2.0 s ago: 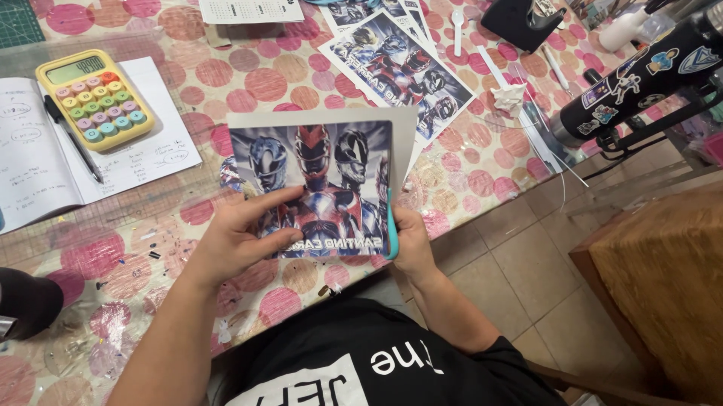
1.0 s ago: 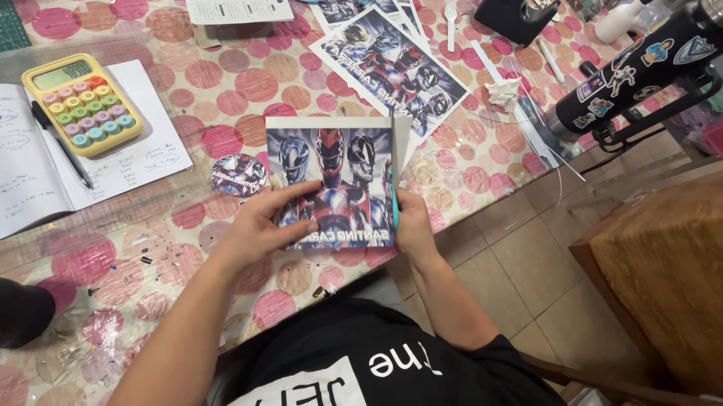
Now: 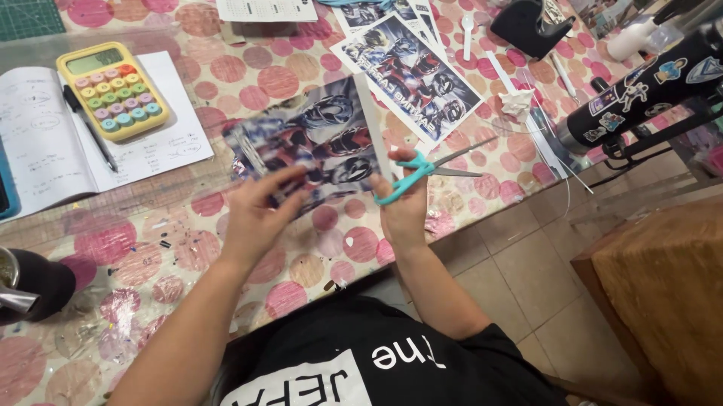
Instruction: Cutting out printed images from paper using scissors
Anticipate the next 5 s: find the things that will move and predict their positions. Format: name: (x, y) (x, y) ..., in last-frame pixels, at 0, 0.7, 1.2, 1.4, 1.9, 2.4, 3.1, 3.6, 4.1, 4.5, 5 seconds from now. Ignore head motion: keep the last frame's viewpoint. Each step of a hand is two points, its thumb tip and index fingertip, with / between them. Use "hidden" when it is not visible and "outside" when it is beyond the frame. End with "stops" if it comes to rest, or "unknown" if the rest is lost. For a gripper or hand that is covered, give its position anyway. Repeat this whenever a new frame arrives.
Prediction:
square Power Rangers print: (311, 149) (253, 127) (256, 134) (257, 136) (257, 137) (263, 140) (279, 150) (301, 165) (321, 178) (325, 180) (351, 192)
teal-handled scissors: (429, 168) (360, 205) (361, 206) (361, 206) (362, 206) (364, 205) (371, 206) (384, 205) (396, 205) (400, 205) (425, 201)
left hand: (312, 201)/(308, 171) (273, 180)/(256, 147) (266, 186)/(251, 147) (267, 188)/(252, 149) (269, 191)/(253, 150) (271, 195)/(257, 154) (280, 202)/(270, 161) (294, 212)/(289, 172) (311, 225)/(309, 185) (311, 226)/(311, 187) (324, 231)/(328, 193)
right hand: (372, 175)/(400, 155) (355, 239)/(355, 244) (356, 240)/(358, 246) (358, 241)/(358, 247) (354, 240)/(359, 247) (354, 239)/(363, 248) (355, 232)/(363, 244) (359, 229)/(367, 238) (364, 231)/(371, 230) (365, 234)/(372, 228) (379, 227)/(382, 210)

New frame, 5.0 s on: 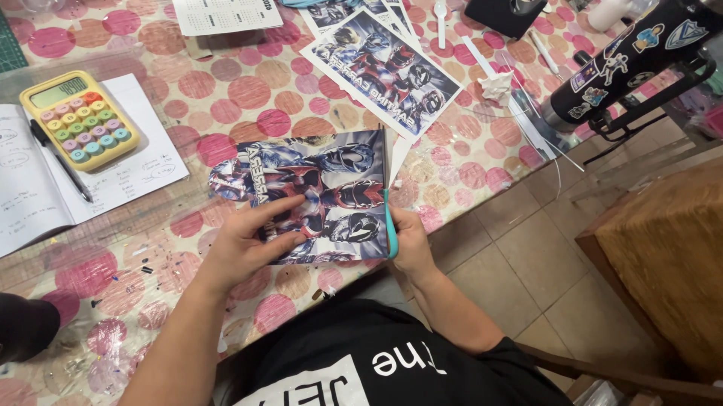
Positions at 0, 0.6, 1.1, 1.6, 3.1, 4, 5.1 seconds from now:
square Power Rangers print: (316, 198) (286, 165) (274, 150) (240, 84) (202, 107) stops
teal-handled scissors: (387, 201) (437, 160) (453, 142) (458, 161) stops
white paper offcut strips: (399, 156) (399, 156) (399, 156) (399, 156) (352, 184) (401, 161) (391, 203)
left hand: (300, 239)/(299, 200) (285, 212)/(270, 171) (289, 206)/(263, 161) (310, 239)/(324, 211) (301, 246)/(309, 234) (303, 251)/(315, 234) (303, 245)/(316, 225)
right hand: (355, 229)/(357, 211) (429, 183)/(430, 179) (428, 165)/(436, 150) (287, 77)/(290, 54) (356, 154)/(386, 150) (415, 134)/(402, 138) (392, 165)/(393, 184)

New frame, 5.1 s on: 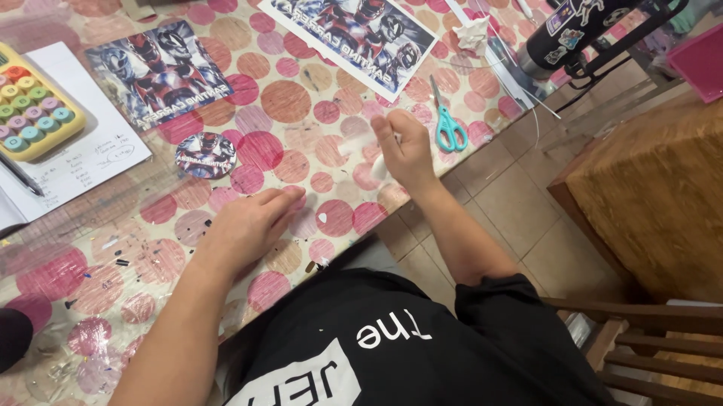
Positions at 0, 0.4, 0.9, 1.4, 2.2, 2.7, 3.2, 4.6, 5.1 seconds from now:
large white-bordered Power Rangers sheet: (356, 32) (356, 32) (356, 32) (356, 32) (356, 32) (356, 32) (356, 32) (356, 32) (347, 20)
white paper offcut strips: (384, 158) (295, 185) (284, 176) (287, 199) (278, 176) (279, 187) (293, 165) (471, 30) hidden
left hand: (292, 214)/(304, 192) (273, 190)/(291, 178) (257, 176)/(269, 164) (288, 192)/(276, 150) (275, 182)/(276, 172) (256, 177)/(259, 177) (278, 183)/(273, 166) (277, 188)/(277, 171) (273, 190)/(273, 174)
right hand: (378, 121)/(380, 141) (272, 169)/(249, 155) (259, 159)/(239, 149) (272, 195)/(260, 190) (262, 160)/(255, 155) (253, 153)/(233, 167) (293, 121)/(291, 156) (465, 42)/(460, 40) (409, 49)/(433, 14)

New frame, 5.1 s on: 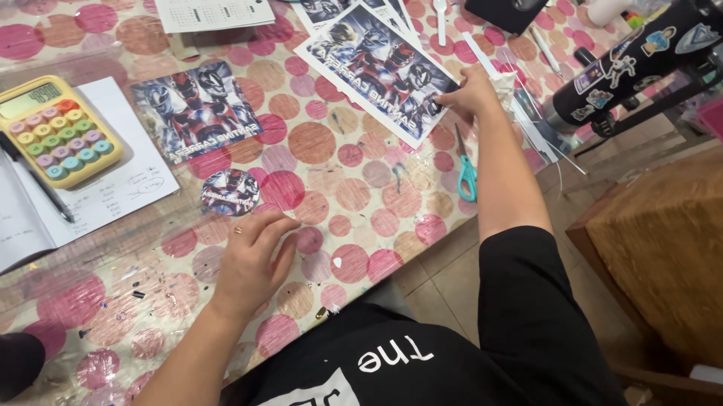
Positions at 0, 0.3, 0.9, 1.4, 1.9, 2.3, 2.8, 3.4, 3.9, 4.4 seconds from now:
large white-bordered Power Rangers sheet: (378, 72) (376, 72) (385, 74) (416, 62) (410, 102) (370, 152) (369, 152) (365, 150) (372, 140) (411, 125)
black mate cup with metal straw: (17, 363) (17, 363) (17, 363) (17, 363) (17, 363) (17, 363) (17, 363) (17, 363) outside outside
left hand: (294, 237)/(295, 223) (296, 237)/(296, 223) (294, 243)/(294, 228) (227, 371)/(230, 355) outside outside outside outside outside (19, 393)/outside
right hand: (437, 101)/(462, 69) (432, 102)/(457, 79) (443, 72)/(454, 68) (489, 49)/(510, 50) (446, 176)/(455, 171) (367, 225)/(372, 209) (379, 209)/(372, 207) (383, 203)/(374, 202) (427, 163)/(445, 170) (488, 152)/(496, 147)

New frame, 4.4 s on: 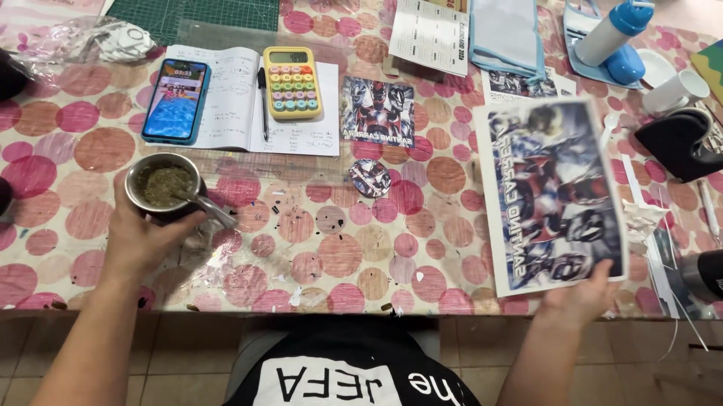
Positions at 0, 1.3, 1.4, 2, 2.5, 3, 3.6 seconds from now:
large white-bordered Power Rangers sheet: (549, 197) (508, 215) stops
black mate cup with metal straw: (165, 187) (387, 270) (388, 270) (394, 265) (310, 231) (79, 197) (102, 205)
left hand: (199, 220)/(147, 175) (385, 326)/(382, 225) (384, 325)/(382, 223) (388, 318)/(389, 219) (322, 295)/(310, 196) (114, 203)/(81, 177) (119, 224)/(90, 234)
right hand: (607, 261)/(618, 262) (564, 256)/(581, 252) (564, 256)/(578, 252) (564, 256)/(578, 254) (565, 257)/(577, 252) (564, 257)/(579, 256) (568, 255)/(583, 251)

